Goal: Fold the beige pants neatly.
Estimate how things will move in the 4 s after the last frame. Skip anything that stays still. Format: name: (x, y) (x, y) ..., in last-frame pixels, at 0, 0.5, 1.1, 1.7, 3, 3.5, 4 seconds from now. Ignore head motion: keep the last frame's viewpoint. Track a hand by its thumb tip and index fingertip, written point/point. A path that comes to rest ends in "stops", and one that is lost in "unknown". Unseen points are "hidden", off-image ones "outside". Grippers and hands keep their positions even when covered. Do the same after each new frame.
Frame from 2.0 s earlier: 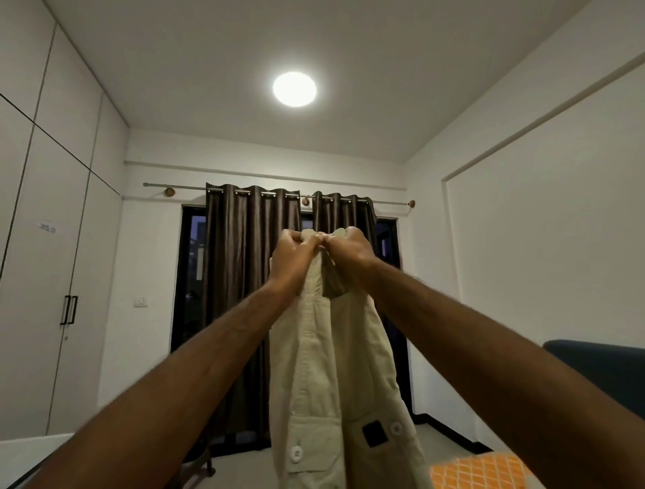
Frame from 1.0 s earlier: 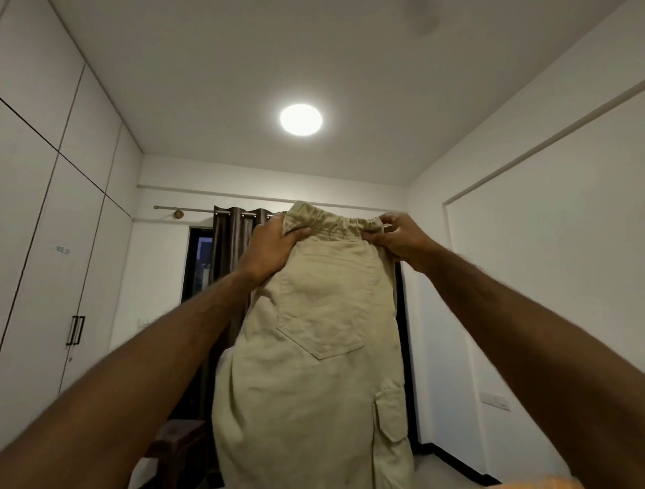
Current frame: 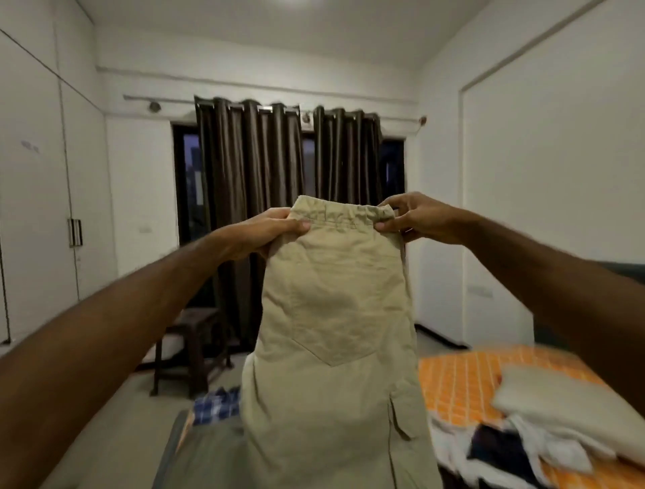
beige cargo pants: (338, 388) (352, 462) outside outside outside outside outside
left hand: (312, 229)/(314, 227) (340, 342)/(333, 339) outside outside outside outside outside
right hand: (380, 232)/(376, 223) (381, 347)/(379, 343) outside outside outside outside outside

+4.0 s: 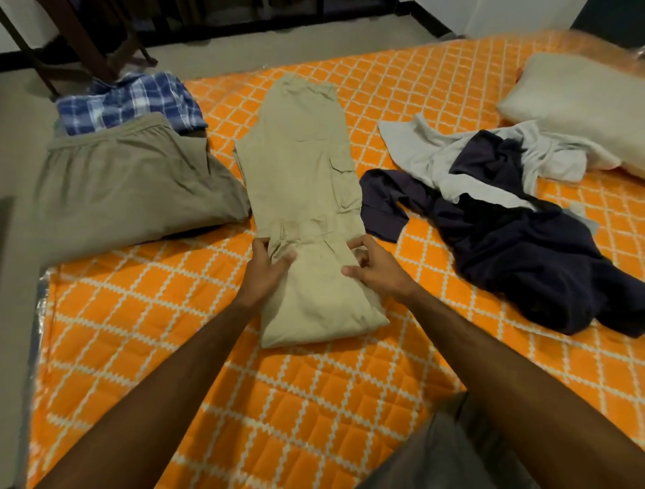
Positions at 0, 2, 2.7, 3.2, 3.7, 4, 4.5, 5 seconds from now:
beige cargo pants: (305, 217) (321, 277) (325, 265) (314, 323) (329, 297) (335, 297) (336, 302) (289, 297)
left hand: (296, 253)/(277, 242) (250, 389)/(270, 386) (270, 308)/(285, 275) unknown
right hand: (342, 270)/(351, 252) (320, 299)/(313, 287) (303, 378)/(288, 329) (303, 474)/(256, 415) (345, 279)/(355, 240) (303, 347)/(316, 296) (330, 302)/(340, 266) (355, 276)/(298, 307)

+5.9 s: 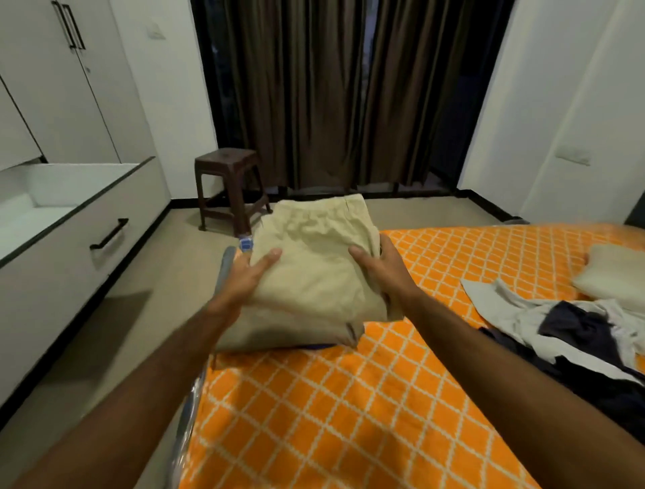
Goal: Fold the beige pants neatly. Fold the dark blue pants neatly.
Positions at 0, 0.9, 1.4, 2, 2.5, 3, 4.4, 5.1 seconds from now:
beige cargo pants: (317, 260) (280, 312) (264, 293) stops
dark blue pants: (574, 388) (574, 388) (574, 388) (600, 426) (527, 453) (511, 462) (537, 346) (490, 337)
black garment with logo: (584, 378) (584, 378) (584, 378) (594, 380) (553, 417) (546, 442) hidden hidden
left hand: (282, 251)/(279, 251) (239, 289)/(233, 302) (364, 368)/(360, 341) (527, 446)/(490, 396) (494, 419)/(474, 402) (517, 378)/(526, 378) outside outside/(614, 245)
right hand: (349, 248)/(361, 238) (312, 287)/(316, 292) (482, 392)/(481, 377) (574, 416)/(587, 403) (498, 444)/(493, 433) outside/(522, 472) outside (603, 306)/(587, 275)

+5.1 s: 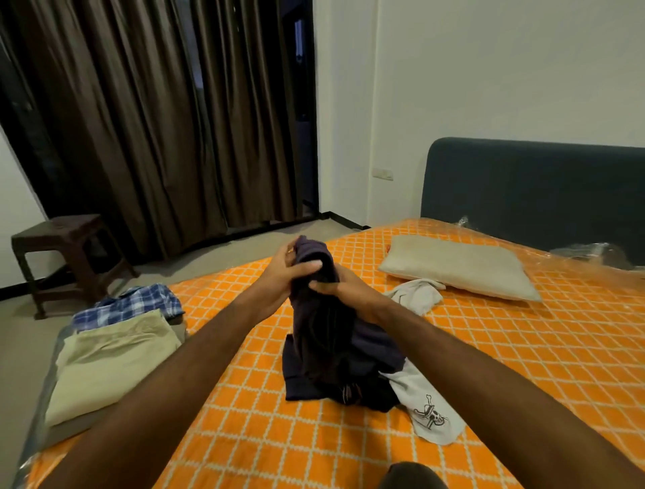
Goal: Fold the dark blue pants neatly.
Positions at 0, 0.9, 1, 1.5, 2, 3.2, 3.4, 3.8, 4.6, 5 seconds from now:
dark blue pants: (328, 328) (238, 278) (213, 288) (151, 299) (140, 229) (142, 202) (146, 228) (153, 288) (146, 283) (164, 288)
left hand: (321, 266)/(312, 243) (83, 194)/(128, 179) (51, 206)/(91, 196) outside outside outside outside (18, 199)/(32, 197) (83, 179)/(69, 146) (114, 258)/(131, 210)
right hand: (307, 283)/(306, 266) (266, 187)/(252, 173) (266, 209)/(226, 203) (219, 213)/(229, 212) (209, 49)/(209, 65) outside (156, 66)/(188, 93) (199, 158)/(209, 164) (145, 167)/(117, 144) (164, 173)/(147, 154)

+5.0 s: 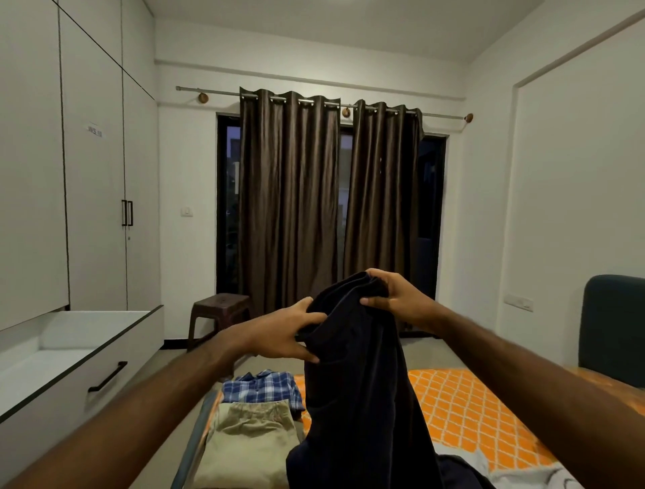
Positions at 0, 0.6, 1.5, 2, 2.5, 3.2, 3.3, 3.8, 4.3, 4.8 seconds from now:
dark blue pants: (361, 398) (369, 413) (379, 394) (365, 385) (362, 287) (343, 173) (339, 180) (357, 386) (362, 449) outside
left hand: (320, 359)/(336, 323) (338, 354)/(344, 345) (310, 323)/(331, 324) (331, 307)/(334, 295) (333, 118)/(324, 114) outside outside (337, 265)/(342, 243) (356, 338)/(348, 327) (351, 475)/(353, 461)
right hand: (364, 300)/(355, 284) (374, 311)/(365, 300) (393, 295)/(379, 281) (392, 278)/(381, 271) (407, 112)/(397, 110) outside outside (400, 242)/(399, 244) (394, 337)/(399, 337) (380, 457)/(376, 454)

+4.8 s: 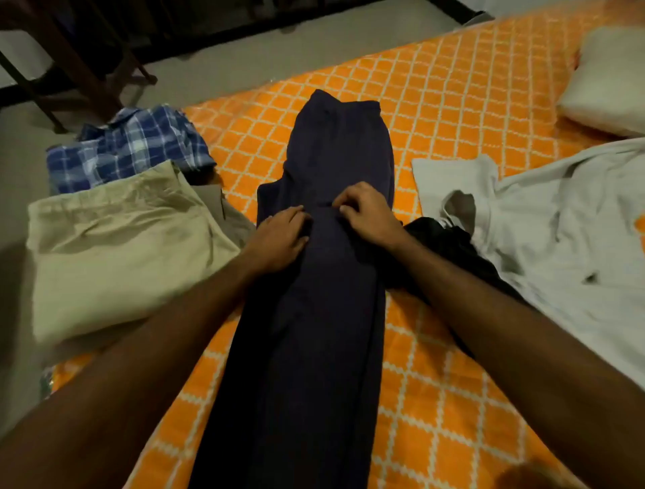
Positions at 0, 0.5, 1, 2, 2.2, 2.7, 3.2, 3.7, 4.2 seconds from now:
dark blue pants: (317, 287) (303, 386) (282, 470) outside (296, 488) outside outside outside outside
left hand: (306, 240)/(305, 220) (266, 438)/(215, 386) outside outside outside outside outside outside outside
right hand: (346, 210)/(338, 207) (343, 456)/(351, 403) outside outside outside outside outside outside outside

